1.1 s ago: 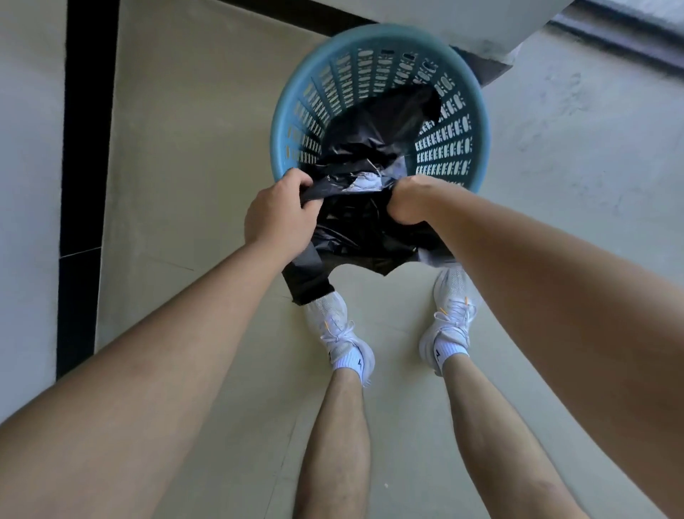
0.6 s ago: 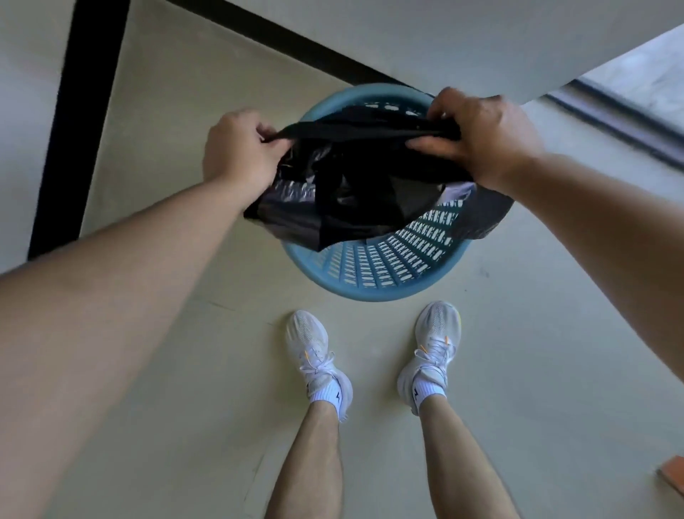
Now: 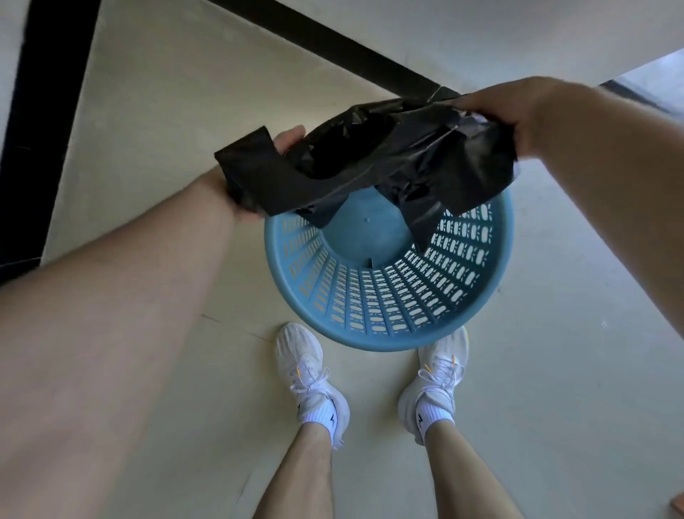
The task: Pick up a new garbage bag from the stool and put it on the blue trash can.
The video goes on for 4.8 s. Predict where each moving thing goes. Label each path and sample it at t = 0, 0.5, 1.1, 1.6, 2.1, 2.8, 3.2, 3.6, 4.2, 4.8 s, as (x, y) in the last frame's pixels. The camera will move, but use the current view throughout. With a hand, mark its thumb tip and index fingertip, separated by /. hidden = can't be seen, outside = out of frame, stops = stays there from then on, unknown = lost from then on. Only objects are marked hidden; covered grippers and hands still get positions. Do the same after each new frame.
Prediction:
black garbage bag: (374, 161) (388, 156) (388, 193) (380, 206) (372, 222) (387, 255) (408, 225) (456, 175) (457, 173) (416, 230)
blue perforated trash can: (387, 230) (391, 228) (384, 240) (382, 255) (383, 280) (383, 280) (383, 280) (449, 179) (445, 173) (416, 231)
left hand: (283, 150)/(295, 154) (236, 86)/(257, 132) (265, 255)/(249, 238) (255, 265)/(277, 259) (235, 195)/(243, 223) (207, 275)/(237, 301) (341, 336)/(328, 324) (367, 284)/(363, 270) (317, 251)/(303, 251) (313, 278)/(309, 262)
right hand: (436, 124)/(443, 134) (491, 64)/(494, 80) (515, 211)/(497, 181) (496, 217)/(464, 202) (467, 229)/(540, 214) (534, 283)/(510, 278) (527, 269)/(510, 264) (537, 278)/(528, 257) (550, 284)/(535, 277) (506, 283)/(559, 231)

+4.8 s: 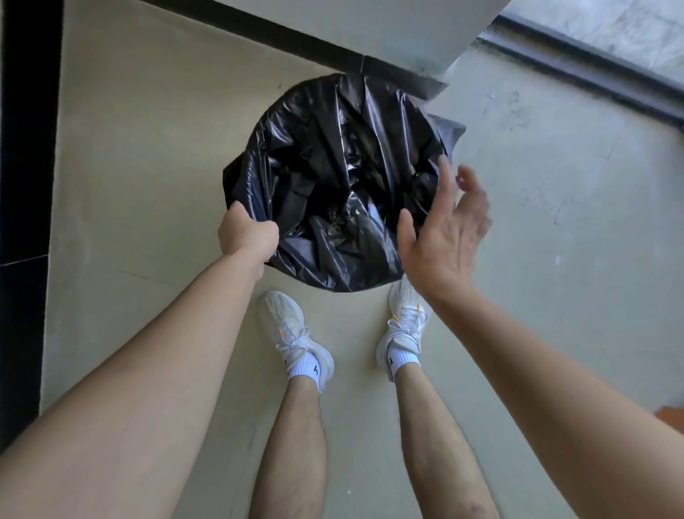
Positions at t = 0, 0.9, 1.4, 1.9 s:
black garbage bag: (342, 182) (342, 215) (341, 199) (331, 195)
blue perforated trash can: (344, 184) (343, 215) (342, 198) (331, 194)
left hand: (258, 231)/(255, 219) (261, 179)/(259, 156) (267, 137)/(273, 111) (254, 172)/(251, 180)
right hand: (409, 213)/(443, 163) (415, 212)/(418, 200) (382, 124)/(375, 95) (411, 189)/(417, 195)

